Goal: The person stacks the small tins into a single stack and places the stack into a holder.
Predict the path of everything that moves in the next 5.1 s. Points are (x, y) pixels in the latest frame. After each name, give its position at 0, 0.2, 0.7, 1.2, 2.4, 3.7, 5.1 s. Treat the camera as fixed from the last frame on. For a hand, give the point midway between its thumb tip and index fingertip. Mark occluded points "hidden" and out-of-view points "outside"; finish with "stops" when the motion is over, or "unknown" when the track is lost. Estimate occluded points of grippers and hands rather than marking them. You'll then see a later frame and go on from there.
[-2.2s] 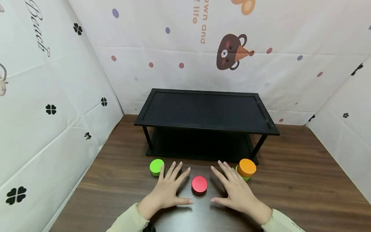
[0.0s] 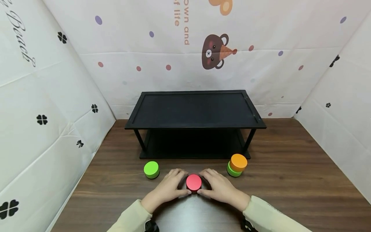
red round tin: (194, 183) (194, 183) (193, 184) (193, 184) (195, 184) (198, 186) (204, 187)
left hand: (191, 185) (190, 186) (191, 187) (192, 188) (195, 190) (198, 191) (204, 193)
right hand: (199, 185) (198, 187) (197, 187) (198, 188) (199, 188) (202, 191) (208, 192)

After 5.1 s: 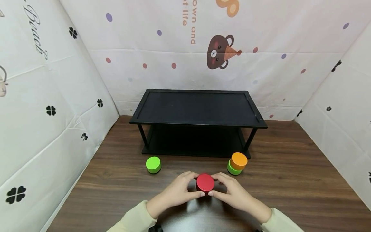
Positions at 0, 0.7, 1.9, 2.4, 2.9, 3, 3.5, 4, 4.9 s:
red round tin: (205, 183) (206, 183) (210, 182) (212, 179) (216, 176) (217, 175) (220, 171) (226, 172) (232, 170)
left hand: (205, 188) (206, 188) (210, 186) (212, 183) (216, 180) (217, 179) (219, 176) (226, 176) (231, 174)
right hand: (209, 188) (210, 188) (215, 186) (217, 184) (220, 181) (221, 180) (224, 177) (230, 177) (236, 175)

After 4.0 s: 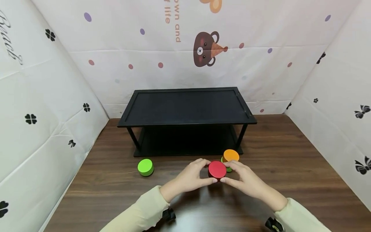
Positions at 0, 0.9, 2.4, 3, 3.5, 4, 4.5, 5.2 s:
red round tin: (217, 171) (222, 168) (225, 162) (229, 159) (231, 156) stops
left hand: (217, 175) (222, 172) (224, 165) (228, 162) (230, 159) stops
right hand: (221, 175) (227, 173) (230, 167) (235, 164) (237, 161) stops

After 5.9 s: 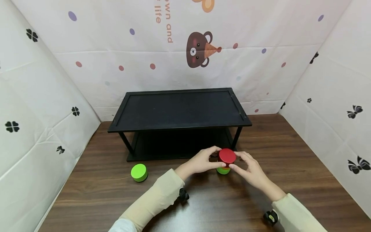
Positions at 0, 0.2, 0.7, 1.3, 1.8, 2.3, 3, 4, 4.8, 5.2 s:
left hand: (227, 159) (227, 159) (226, 159) (220, 162) (211, 165) (200, 162) (184, 160) (154, 159) (144, 165) (143, 169)

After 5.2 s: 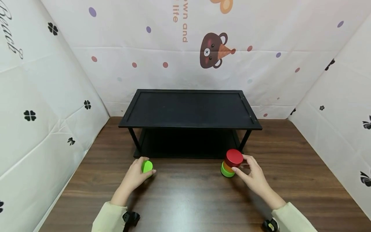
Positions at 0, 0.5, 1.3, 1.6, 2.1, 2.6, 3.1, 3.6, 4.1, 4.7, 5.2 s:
green round tin: (147, 168) (148, 169) (148, 169) (147, 169) (148, 170) (150, 170) (152, 170) (153, 171) (153, 171) (155, 171) (159, 172)
left hand: (151, 166) (151, 169) (150, 170) (150, 169) (151, 170) (152, 169) (155, 170) (157, 171) (158, 171) (159, 172) (163, 172)

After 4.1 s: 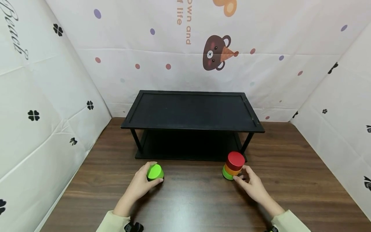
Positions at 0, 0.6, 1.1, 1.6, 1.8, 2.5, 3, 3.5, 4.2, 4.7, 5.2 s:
green round tin: (155, 172) (157, 173) (160, 173) (165, 174) (167, 174) (173, 173) (174, 172) (178, 171) (184, 173) (188, 174) (190, 176)
left hand: (159, 173) (161, 173) (165, 174) (169, 175) (172, 175) (179, 174) (180, 174) (183, 173) (190, 173) (194, 174) (197, 177)

